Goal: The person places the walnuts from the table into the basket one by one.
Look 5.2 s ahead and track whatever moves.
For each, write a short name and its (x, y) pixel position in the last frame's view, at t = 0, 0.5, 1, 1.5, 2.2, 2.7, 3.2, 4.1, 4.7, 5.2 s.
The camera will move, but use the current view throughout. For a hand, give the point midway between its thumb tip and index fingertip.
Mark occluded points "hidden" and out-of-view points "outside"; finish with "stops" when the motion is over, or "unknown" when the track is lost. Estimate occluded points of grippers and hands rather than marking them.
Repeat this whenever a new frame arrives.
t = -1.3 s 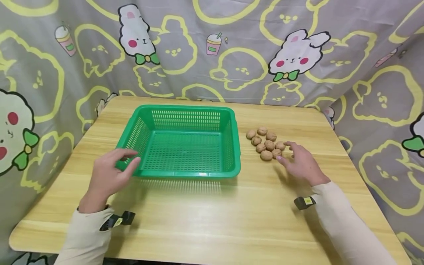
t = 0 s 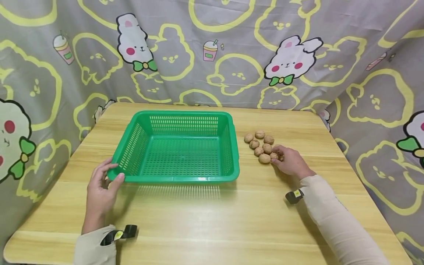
brown walnut: (274, 156) (277, 156) (277, 150) (271, 143) (259, 134) (244, 129) (229, 127) (205, 128) (199, 138) (199, 149)
right hand: (274, 156) (277, 156) (277, 150) (271, 144) (258, 134) (243, 129) (228, 126) (202, 127) (196, 139) (197, 150)

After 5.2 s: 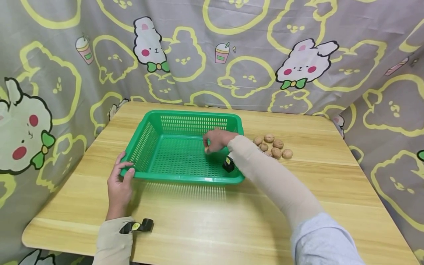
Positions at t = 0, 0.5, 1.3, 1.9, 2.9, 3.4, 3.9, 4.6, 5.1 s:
brown walnut: (272, 162) (272, 162) (272, 162) (272, 162) (273, 162) (274, 162) (275, 156) (273, 148) (272, 142)
right hand: (205, 150) (205, 151) (219, 138) (256, 144) (275, 163) (275, 163) (275, 158) (273, 145) (270, 142)

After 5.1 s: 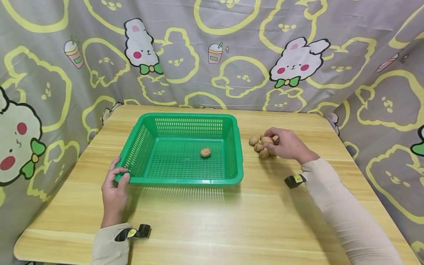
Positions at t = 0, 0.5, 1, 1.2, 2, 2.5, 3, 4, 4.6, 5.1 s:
brown walnut: (267, 141) (259, 138) (250, 136) (245, 135) (231, 128) (223, 127) (211, 130) (205, 151) (205, 173) (205, 173)
left hand: (124, 173) (125, 173) (124, 173) (125, 173) (124, 169) (132, 169) (136, 171) stops
right hand: (266, 141) (257, 138) (247, 136) (243, 134) (226, 129) (218, 126) (206, 130) (201, 150) (202, 152) (202, 147)

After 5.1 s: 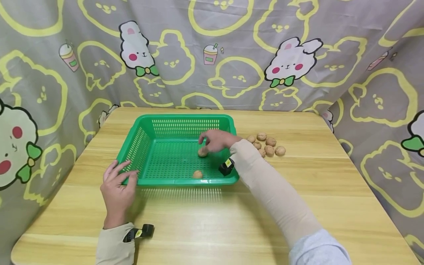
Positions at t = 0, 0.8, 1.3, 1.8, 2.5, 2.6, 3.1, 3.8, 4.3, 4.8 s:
brown walnut: (280, 151) (280, 151) (280, 151) (280, 151) (280, 151) (280, 151) (279, 150) (281, 150) (278, 145) (271, 137)
right hand: (199, 148) (218, 131) (237, 128) (261, 130) (277, 143) (277, 144) (278, 149) (280, 148) (278, 143) (269, 136)

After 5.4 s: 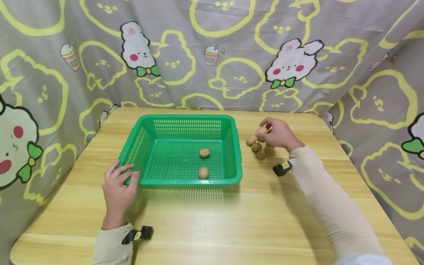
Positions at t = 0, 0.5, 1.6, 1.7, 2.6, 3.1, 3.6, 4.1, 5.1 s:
brown walnut: (262, 132) (251, 127) (225, 124) (222, 125) (209, 137) (207, 148) (211, 160) stops
right hand: (260, 130) (248, 126) (220, 124) (218, 125) (205, 136) (205, 148) (209, 159) (208, 156) (222, 135)

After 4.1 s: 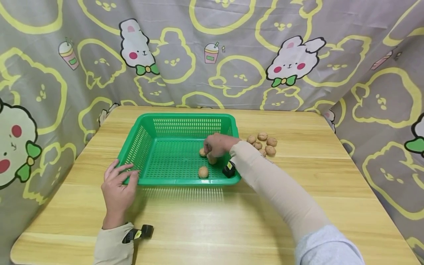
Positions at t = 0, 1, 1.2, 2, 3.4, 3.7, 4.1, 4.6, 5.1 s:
brown walnut: (270, 150) (270, 150) (270, 150) (270, 150) (269, 148) (267, 146) (266, 140) (263, 133) (257, 128)
right hand: (208, 155) (222, 135) (234, 131) (268, 142) (268, 149) (267, 145) (265, 139) (262, 132) (255, 126)

